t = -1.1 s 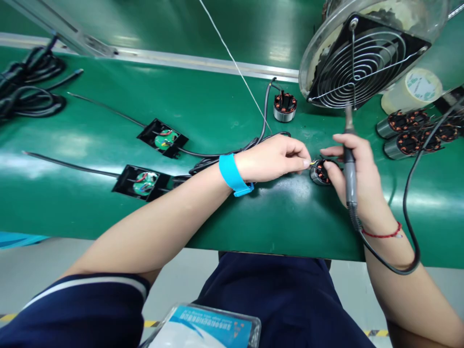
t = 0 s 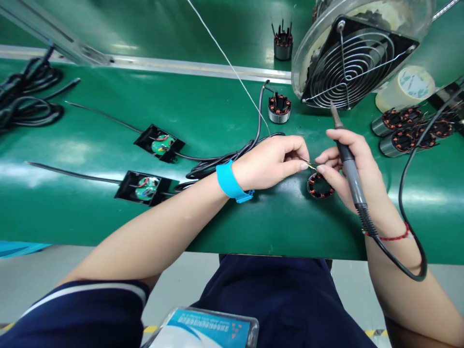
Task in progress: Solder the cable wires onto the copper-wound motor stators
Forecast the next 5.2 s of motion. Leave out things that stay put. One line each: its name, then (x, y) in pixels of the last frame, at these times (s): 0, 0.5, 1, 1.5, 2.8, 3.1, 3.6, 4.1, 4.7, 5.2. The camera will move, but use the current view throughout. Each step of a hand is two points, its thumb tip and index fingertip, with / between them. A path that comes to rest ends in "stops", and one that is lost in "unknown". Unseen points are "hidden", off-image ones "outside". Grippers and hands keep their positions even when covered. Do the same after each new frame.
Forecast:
soldering iron: (349, 169) (347, 176) (341, 187) (343, 176) (341, 172) (338, 168) (349, 174) (363, 168) (373, 169) (378, 171)
copper-wound motor stator: (320, 186) (320, 186) (311, 186) (318, 184) (313, 186) (312, 186) (287, 130) stops
black cable with open circuit box: (144, 189) (141, 190) (134, 190) (133, 190) (135, 189) (137, 189) (135, 189) (128, 190) stops
motor stator with upright leads: (283, 44) (283, 44) (283, 44) (283, 44) (283, 44) (283, 44) (283, 44) (283, 44) (144, 16) (162, 34)
motor stator with upright leads: hidden (198, 30) (198, 30) (198, 30) (198, 30) (198, 30) (198, 30) (198, 30) (198, 30) (180, 34)
left hand: (306, 165)/(303, 168) (304, 161)/(303, 168) (305, 164)/(304, 172) (307, 166)/(301, 175) (304, 161)/(298, 170) (302, 162)/(300, 169) (305, 161)/(300, 170) (292, 136)/(290, 146) (177, 10)/(170, 7) (180, 49)/(172, 41)
right hand: (314, 168)/(323, 135) (320, 172)/(326, 144) (318, 175)/(316, 154) (321, 174)/(318, 148) (310, 172)/(321, 139) (311, 167)/(318, 137) (313, 169)/(327, 135) (330, 163)/(349, 134) (345, 167)/(362, 145) unknown

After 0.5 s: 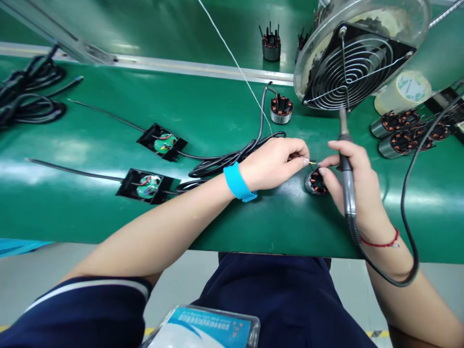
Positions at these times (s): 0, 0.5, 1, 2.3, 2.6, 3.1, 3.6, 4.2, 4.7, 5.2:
soldering iron: (347, 176) (341, 186) (343, 176) (341, 172) (339, 168) (349, 173) (363, 168) (372, 170) (377, 172) (383, 174)
copper-wound motor stator: (316, 183) (311, 185) (318, 184) (314, 185) (313, 185) (288, 130) stops
black cable with open circuit box: (146, 187) (139, 187) (138, 187) (139, 186) (142, 186) (140, 186) (133, 187) stops
motor stator with upright leads: (271, 46) (271, 46) (271, 46) (271, 46) (271, 46) (271, 46) (271, 46) (148, 16) (166, 34) (184, 17)
motor stator with upright leads: (302, 46) (302, 46) (302, 46) (302, 46) (302, 46) (302, 46) (302, 46) (302, 46) outside outside
left hand: (305, 161)/(304, 167) (305, 164)/(305, 172) (308, 166)/(302, 174) (305, 161)/(299, 170) (303, 162)/(301, 169) (306, 161)/(301, 170) (293, 136)/(291, 146) (182, 12)/(175, 9) (183, 50)/(175, 42) (201, 29)/(196, 34)
right hand: (321, 172)/(327, 145) (318, 174)/(317, 154) (321, 174)/(319, 148) (311, 172)/(322, 139) (312, 167)/(320, 137) (314, 169)/(328, 136) (330, 163)/(350, 135) (345, 167)/(361, 147) unknown

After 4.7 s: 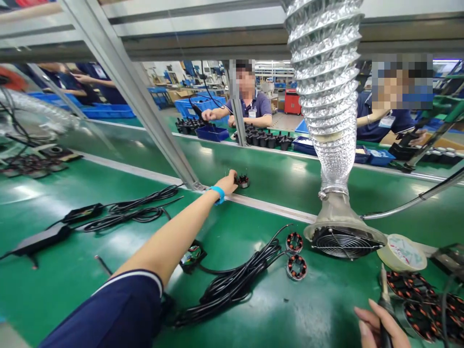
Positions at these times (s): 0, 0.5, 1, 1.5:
motor stator with upright leads: (236, 180) (249, 183) (357, 317) hidden
motor stator with upright leads: (244, 182) (258, 182) outside outside
left hand: (240, 184)/(238, 179) (254, 184)/(251, 183) (355, 343)/(354, 335) (299, 252)/(294, 238)

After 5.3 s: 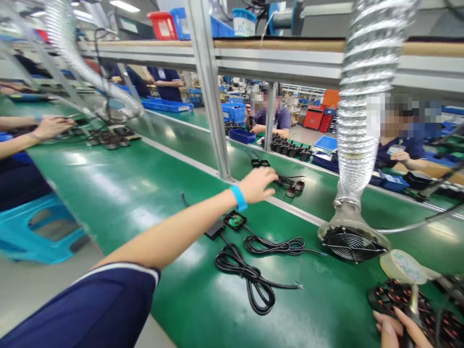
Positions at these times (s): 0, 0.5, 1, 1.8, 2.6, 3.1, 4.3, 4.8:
soldering iron: hidden outside outside outside (353, 340) (343, 328) (346, 334) (366, 333)
coiled black cable with black box: (243, 273) hidden hidden (232, 265) stops

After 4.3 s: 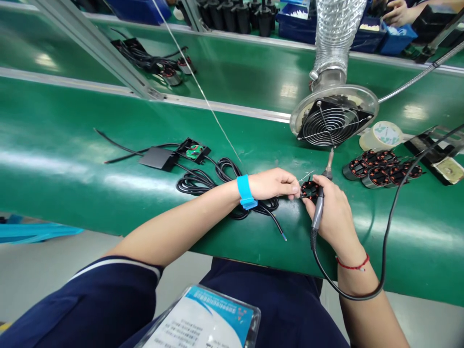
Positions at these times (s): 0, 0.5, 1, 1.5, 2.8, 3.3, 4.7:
soldering iron: (320, 200) (337, 195) (341, 199) (340, 207) (341, 206) (342, 207) (361, 222)
left hand: (305, 194)/(298, 199) (280, 220)/(284, 218) (302, 193)/(304, 197) (302, 201)/(303, 208) (305, 190)/(299, 203) (305, 198)/(298, 213) (305, 174)/(305, 178)
right hand: (306, 198)/(311, 178) (322, 198)/(326, 173) (319, 191)/(333, 173) (313, 195)/(330, 174) (311, 200)/(335, 179) (308, 201)/(335, 175) (339, 210)/(344, 197)

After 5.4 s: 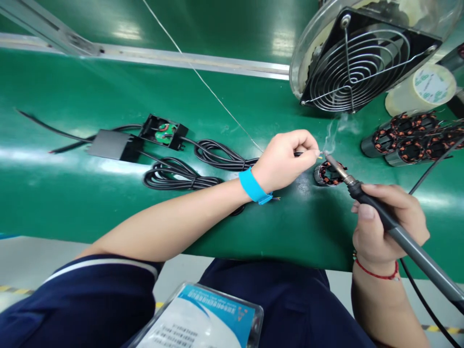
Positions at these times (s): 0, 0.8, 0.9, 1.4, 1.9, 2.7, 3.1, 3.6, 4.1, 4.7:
soldering iron: (388, 221) (390, 202) (375, 185) (351, 175) (354, 176) (365, 177) (360, 176) (355, 175) (382, 246) (378, 248)
left hand: (314, 153)/(314, 158) (315, 153)/(316, 157) (313, 153)/(316, 158) (321, 153)/(319, 160) (316, 155)/(313, 159) (321, 164)/(321, 169) (310, 161)/(313, 167) stops
right hand: (358, 203)/(363, 184) (356, 179)/(384, 138) (340, 173)/(355, 136) (327, 169)/(348, 135) (332, 164)/(349, 133) (331, 169)/(358, 139) (329, 173)/(352, 140) (330, 169)/(350, 134) (349, 221)/(360, 210) (342, 217)/(352, 208)

